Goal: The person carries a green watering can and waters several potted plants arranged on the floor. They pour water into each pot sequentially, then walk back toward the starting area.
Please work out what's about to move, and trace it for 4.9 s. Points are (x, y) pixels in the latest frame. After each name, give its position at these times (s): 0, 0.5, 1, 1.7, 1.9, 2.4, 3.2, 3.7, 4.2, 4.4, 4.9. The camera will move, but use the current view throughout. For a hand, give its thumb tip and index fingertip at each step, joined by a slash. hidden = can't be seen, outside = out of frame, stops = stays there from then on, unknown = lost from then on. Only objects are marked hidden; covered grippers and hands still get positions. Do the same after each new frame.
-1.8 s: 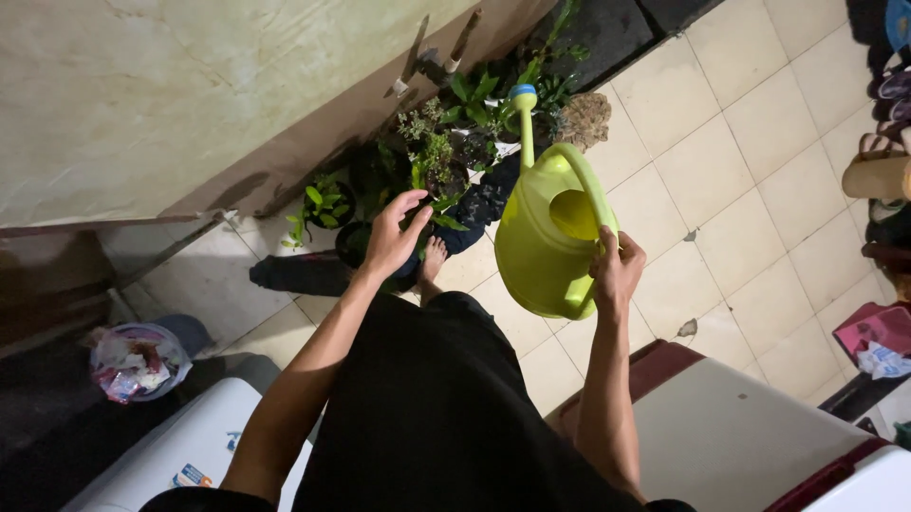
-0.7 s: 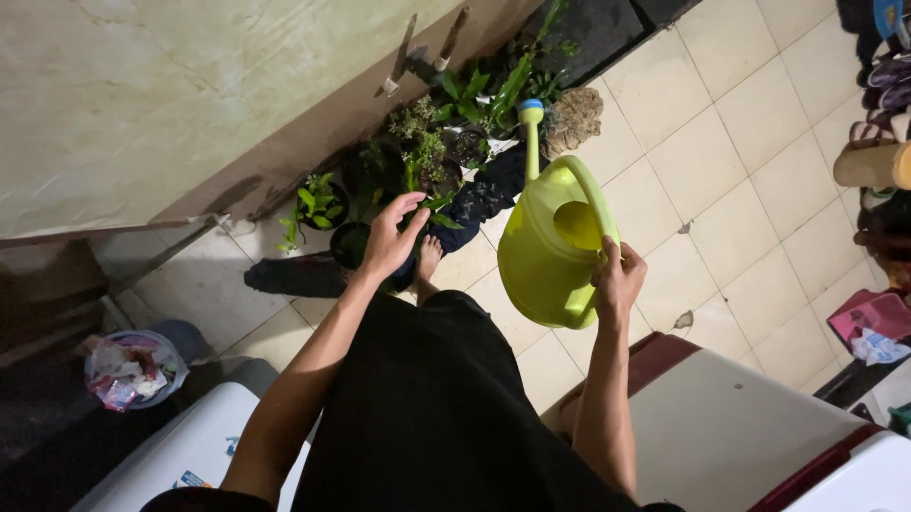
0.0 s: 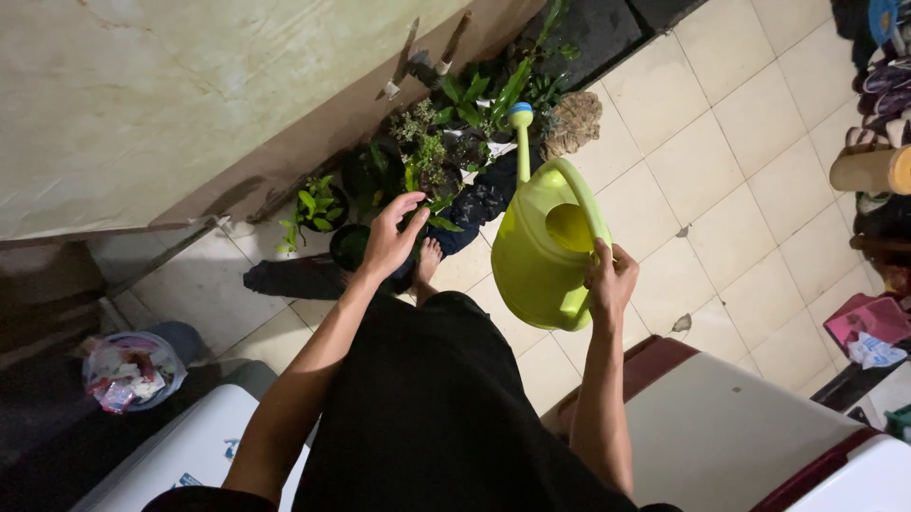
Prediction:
green watering can: (547, 242) (543, 234) (543, 239) (541, 252) (540, 251) (541, 223) (552, 172) (547, 178) (542, 179) (544, 177) (547, 184)
left hand: (429, 210)/(425, 195) (426, 209)/(421, 193) (431, 212)/(425, 196) (440, 225)/(435, 209) (434, 225)/(429, 208) (416, 216)/(411, 199) (431, 180)/(422, 166) (429, 177)/(420, 163) (427, 178)/(418, 165) (429, 179)/(421, 166) (433, 179)/(426, 164)
right hand: (599, 241)/(591, 257) (596, 232)/(590, 250) (590, 236)/(585, 252) (582, 250)/(576, 264) (586, 248)/(580, 264) (595, 216)/(587, 233) (600, 158)/(596, 175) (598, 165)/(593, 182) (590, 164)/(587, 180) (591, 163)/(588, 180) (595, 171)/(591, 186)

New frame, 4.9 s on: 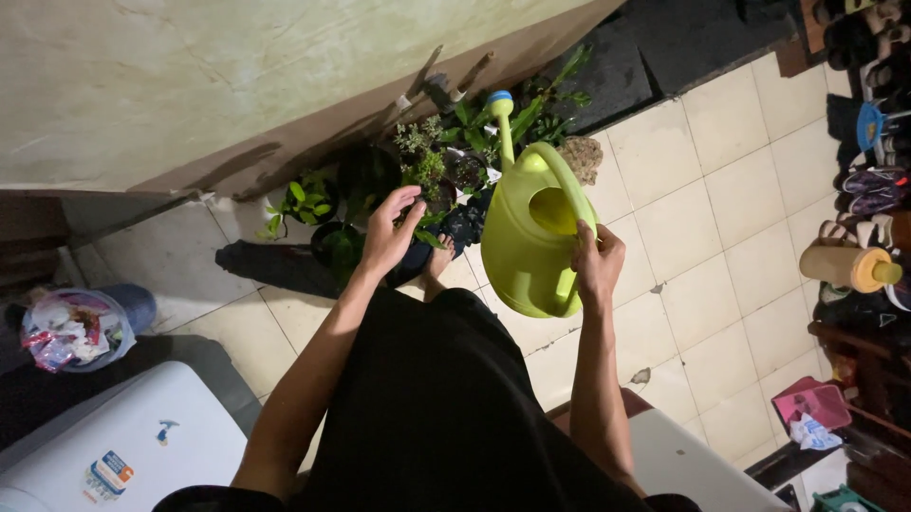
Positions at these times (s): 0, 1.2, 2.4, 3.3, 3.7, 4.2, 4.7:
green watering can: (534, 228) (532, 217) (545, 230) (559, 221) (558, 207) (549, 209) (545, 213)
right hand: (581, 225)/(575, 238) (581, 214)/(573, 229) (595, 228)/(587, 240) (609, 218)/(601, 232) (609, 203)/(600, 218) (598, 200)/(591, 214) (591, 203)/(584, 218)

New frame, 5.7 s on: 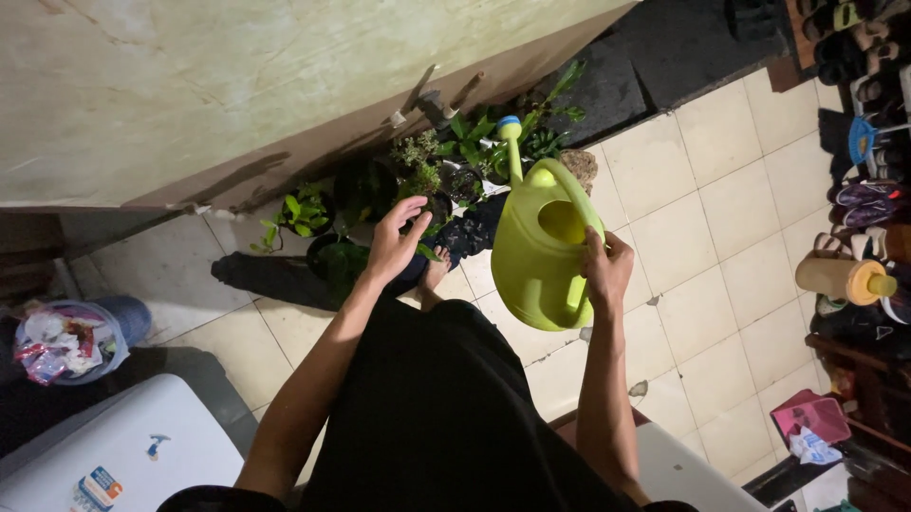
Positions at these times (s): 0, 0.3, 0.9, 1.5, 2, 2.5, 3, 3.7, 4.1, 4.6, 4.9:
green watering can: (544, 242) (546, 232) (536, 222) (536, 229) (548, 224) (551, 209) (547, 202) (550, 205) (547, 208) (545, 216) (545, 221)
right hand: (589, 230)/(582, 244) (592, 220)/(584, 233) (581, 211)/(575, 225) (583, 218)/(575, 232) (595, 218)/(587, 230) (600, 203)/(593, 217) (598, 195)/(591, 208) (602, 202)/(592, 213) (600, 206)/(592, 220) (597, 216)/(589, 231) (598, 223)/(590, 237)

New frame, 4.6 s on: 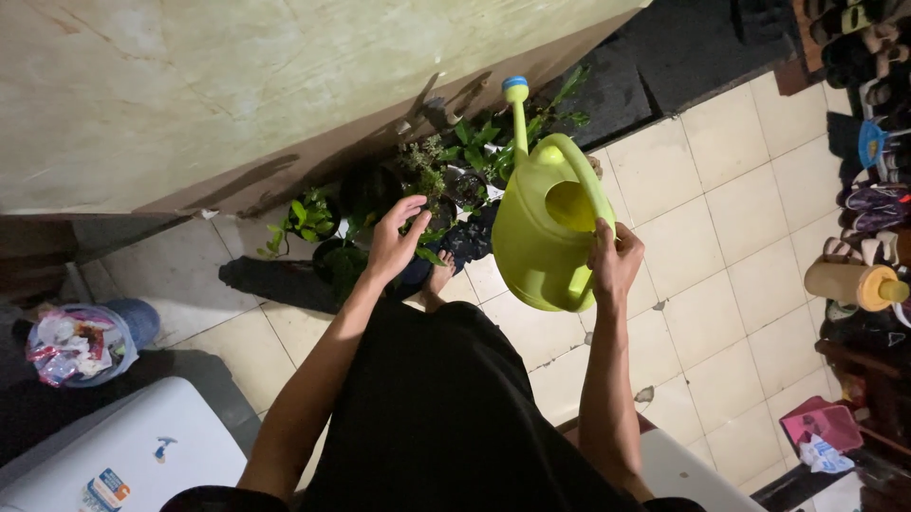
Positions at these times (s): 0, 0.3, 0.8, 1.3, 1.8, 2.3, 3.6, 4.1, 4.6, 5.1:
green watering can: (548, 222) (548, 227) (550, 233) (557, 237) (551, 257) (510, 298) (121, 380) outside outside outside
left hand: (429, 212)/(425, 195) (432, 214)/(428, 198) (435, 219)/(431, 202) (442, 225)/(436, 208) (431, 260)/(424, 246) (375, 317)/(368, 300) (51, 450)/(46, 432) outside outside outside
right hand: (600, 222)/(592, 237) (601, 229)/(593, 243) (603, 235)/(595, 250) (609, 246)/(601, 261) (602, 267)/(596, 283) (559, 314)/(560, 328) (175, 366)/(183, 373) outside outside outside

